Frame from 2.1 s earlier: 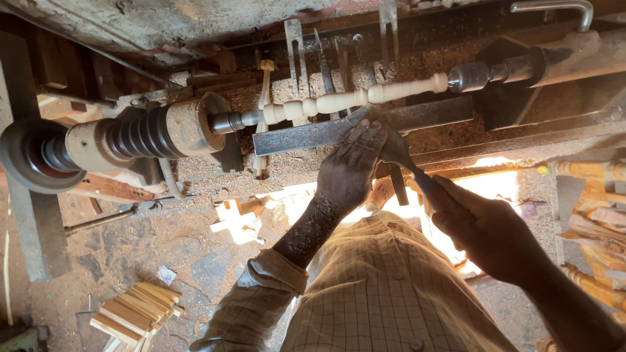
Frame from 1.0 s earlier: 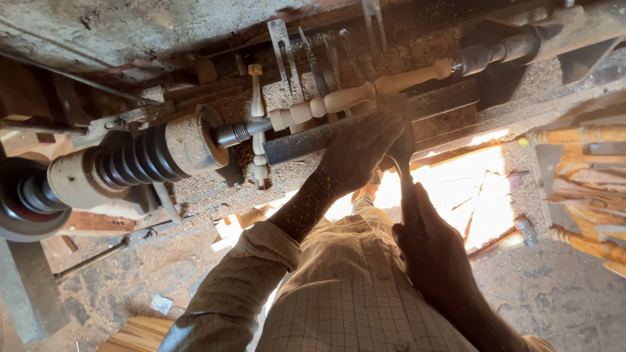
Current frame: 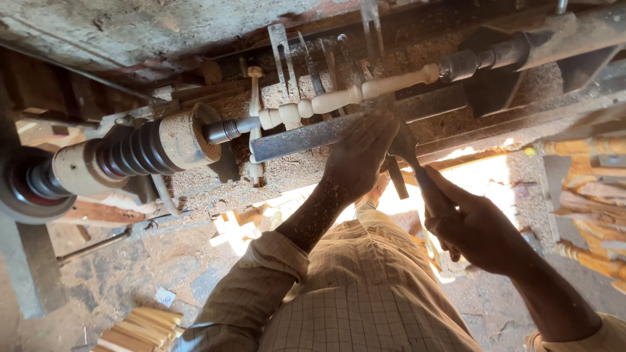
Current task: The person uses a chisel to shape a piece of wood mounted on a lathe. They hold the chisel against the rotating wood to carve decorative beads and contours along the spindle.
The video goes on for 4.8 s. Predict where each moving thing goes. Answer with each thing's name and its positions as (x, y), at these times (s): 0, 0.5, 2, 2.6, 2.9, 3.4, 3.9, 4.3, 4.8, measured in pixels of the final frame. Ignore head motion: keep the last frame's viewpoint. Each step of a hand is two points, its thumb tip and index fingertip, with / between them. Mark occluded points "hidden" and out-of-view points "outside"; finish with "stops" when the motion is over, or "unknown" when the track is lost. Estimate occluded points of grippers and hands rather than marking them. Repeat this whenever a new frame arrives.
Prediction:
wide flat steel chisel: (417, 171) (411, 170) (320, 81) stops
long narrow round-tipped chisel: (393, 168) (393, 168) (393, 168) (385, 143) (413, 222) (385, 236) (382, 237) (382, 233) (415, 214)
left hand: (383, 149)/(392, 124) (367, 146)/(385, 125) (331, 96)/(322, 97) (332, 94)/(334, 88) (349, 90)/(343, 85) (367, 159)/(380, 145) (367, 153)/(380, 135) (366, 151)/(378, 132) (380, 148)/(379, 131)
right hand: (430, 217)/(425, 165) (418, 224)/(421, 169) (400, 161)/(417, 135) (391, 164)/(393, 175) (430, 304)/(428, 310) (410, 318)/(415, 302) (407, 328)/(421, 294) (408, 327)/(422, 291) (474, 311)/(477, 275)

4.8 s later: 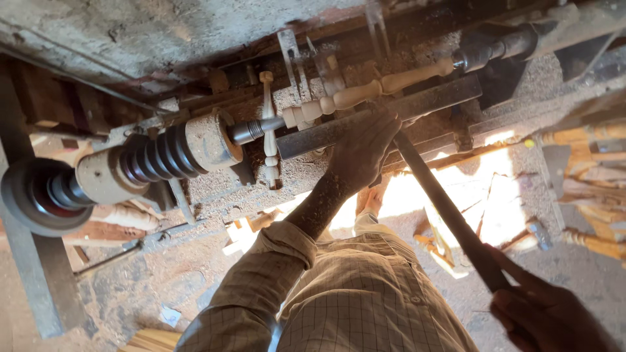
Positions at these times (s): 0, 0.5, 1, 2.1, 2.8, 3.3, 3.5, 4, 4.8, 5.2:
long narrow round-tipped chisel: (442, 200) (461, 180) (424, 214) (420, 220) (465, 183) (465, 171) (459, 189) (437, 212) (408, 224) (409, 221)
left hand: (395, 142)/(395, 125) (395, 141)/(386, 122) (380, 142)/(391, 123) (378, 140)/(395, 120) (390, 138)/(391, 120) (387, 137)/(383, 116) (388, 140)/(384, 120) (377, 140)/(388, 122) (374, 146)/(392, 122) (379, 138)/(395, 119)
right hand: (500, 298)/(497, 263) (525, 246)/(511, 222) (463, 316)/(466, 276) (449, 319)/(458, 283) (544, 256)/(528, 227) (547, 232)/(525, 209) (541, 258)/(522, 231) (499, 313)/(493, 275) (426, 321)/(439, 284) (424, 314)/(436, 279)

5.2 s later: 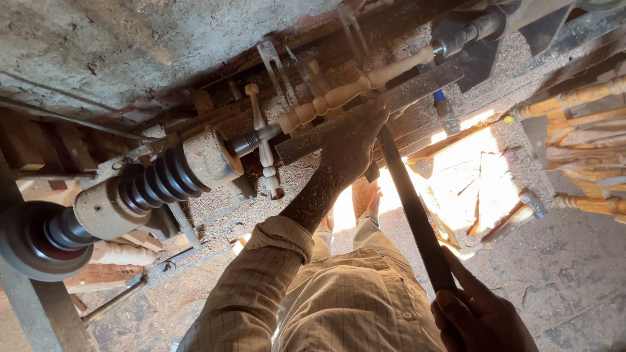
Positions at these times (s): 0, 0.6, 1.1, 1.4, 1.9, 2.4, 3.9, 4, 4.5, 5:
long narrow round-tipped chisel: (414, 207) (443, 186) (465, 137) (453, 163) (427, 198) (443, 191) (464, 169) (465, 171) (454, 186) (441, 192)
left hand: (370, 132)/(384, 111) (379, 129)/(383, 108) (385, 120)/(375, 110) (385, 127)/(375, 110) (369, 138)/(379, 111) (372, 132)/(382, 110) (402, 132)/(403, 112) (400, 128)/(400, 109) (398, 123)/(409, 103) (415, 113)/(420, 99)
right hand: (444, 296)/(449, 261) (514, 271)/(505, 237) (553, 206)/(526, 176) (540, 235)/(519, 201) (474, 300)/(473, 252) (507, 282)/(506, 240) (541, 241)/(527, 199) (532, 247)/(521, 199) (495, 273)/(504, 229) (450, 282)/(473, 239)

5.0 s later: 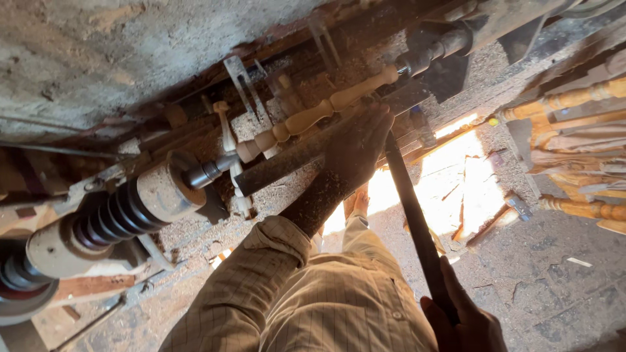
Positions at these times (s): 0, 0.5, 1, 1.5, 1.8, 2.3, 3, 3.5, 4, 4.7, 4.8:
long narrow round-tipped chisel: (413, 210) (413, 205) (475, 178) (465, 181) (446, 190) (426, 200) (430, 157) (388, 116) (397, 100) stops
left hand: (384, 131)/(388, 118) (395, 131)/(403, 121) (389, 126)/(393, 115) (376, 132)/(389, 117) (375, 142)/(390, 120) (385, 127)/(400, 110) (353, 82)/(346, 91) (298, 209)/(294, 199) (254, 198)/(233, 196) (280, 231)/(258, 220) (298, 230)/(280, 216)
right hand: (424, 300)/(447, 256) (440, 300)/(461, 251) (529, 255)/(523, 207) (485, 273)/(485, 226) (452, 292)/(467, 248) (419, 289)/(444, 248) (424, 201)/(436, 180) (395, 177)/(398, 155) (421, 141)/(433, 131) (395, 166)/(399, 161) (379, 183)/(379, 178)

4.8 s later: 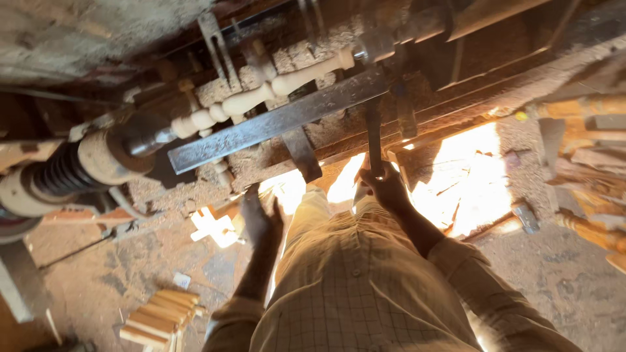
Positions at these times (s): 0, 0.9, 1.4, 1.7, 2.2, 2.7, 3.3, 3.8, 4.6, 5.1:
wide flat steel chisel: (286, 115) (257, 113) (262, 96) stops
dark pointed skew chisel: hidden (273, 120) (309, 142) (383, 195) (381, 180) (394, 171) (363, 186) (350, 189) (415, 164) (440, 136)
left hand: (275, 200)/(257, 183) (276, 174)/(282, 168) (280, 167)/(272, 171) (311, 190)/(307, 181) (350, 135)/(367, 113) (350, 119)/(361, 97) (354, 116)/(374, 98) (364, 114)/(380, 99) (371, 115)/(377, 95) (363, 105)/(356, 93)
right hand: (367, 166)/(370, 160) (284, 152)/(281, 159) (327, 156)/(326, 169) (431, 242)/(438, 249) (440, 255)/(437, 213) (465, 244)/(461, 209) (393, 282)/(410, 247) (371, 278)/(395, 244) (501, 269)/(501, 230) (537, 178)/(507, 151)

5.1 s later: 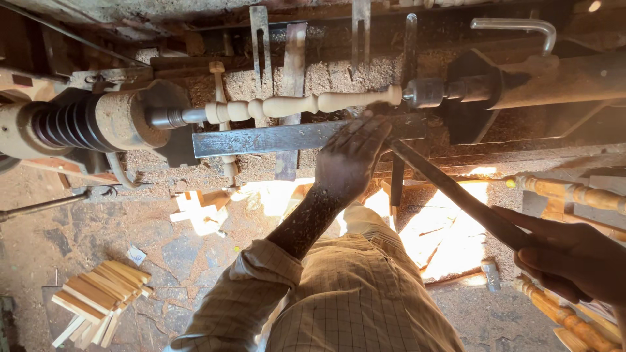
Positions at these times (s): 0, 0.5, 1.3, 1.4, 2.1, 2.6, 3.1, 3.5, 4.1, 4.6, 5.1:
dark pointed skew chisel: (454, 192) (423, 213) (419, 215) (424, 208) (426, 201) (399, 214) (373, 222) (370, 218) (416, 217) (347, 137) (329, 105)
left hand: (388, 141)/(386, 128) (394, 148)/(406, 133) (378, 145)/(390, 137) (377, 141)/(388, 134) (370, 144)/(384, 127) (362, 146)/(386, 135) (377, 146)/(396, 136) (396, 143)/(416, 126) (374, 155)/(391, 142) (294, 221)/(295, 204) (272, 233)/(271, 220)
right hand: (521, 249)/(499, 216) (447, 320)/(457, 281) (450, 314)/(462, 275) (469, 299)/(478, 260) (478, 283)/(480, 247) (414, 319)/(426, 278) (351, 314)/(382, 281) (328, 282)/(368, 255) (442, 314)/(451, 281) (345, 182)/(341, 159) (398, 158)/(421, 149)

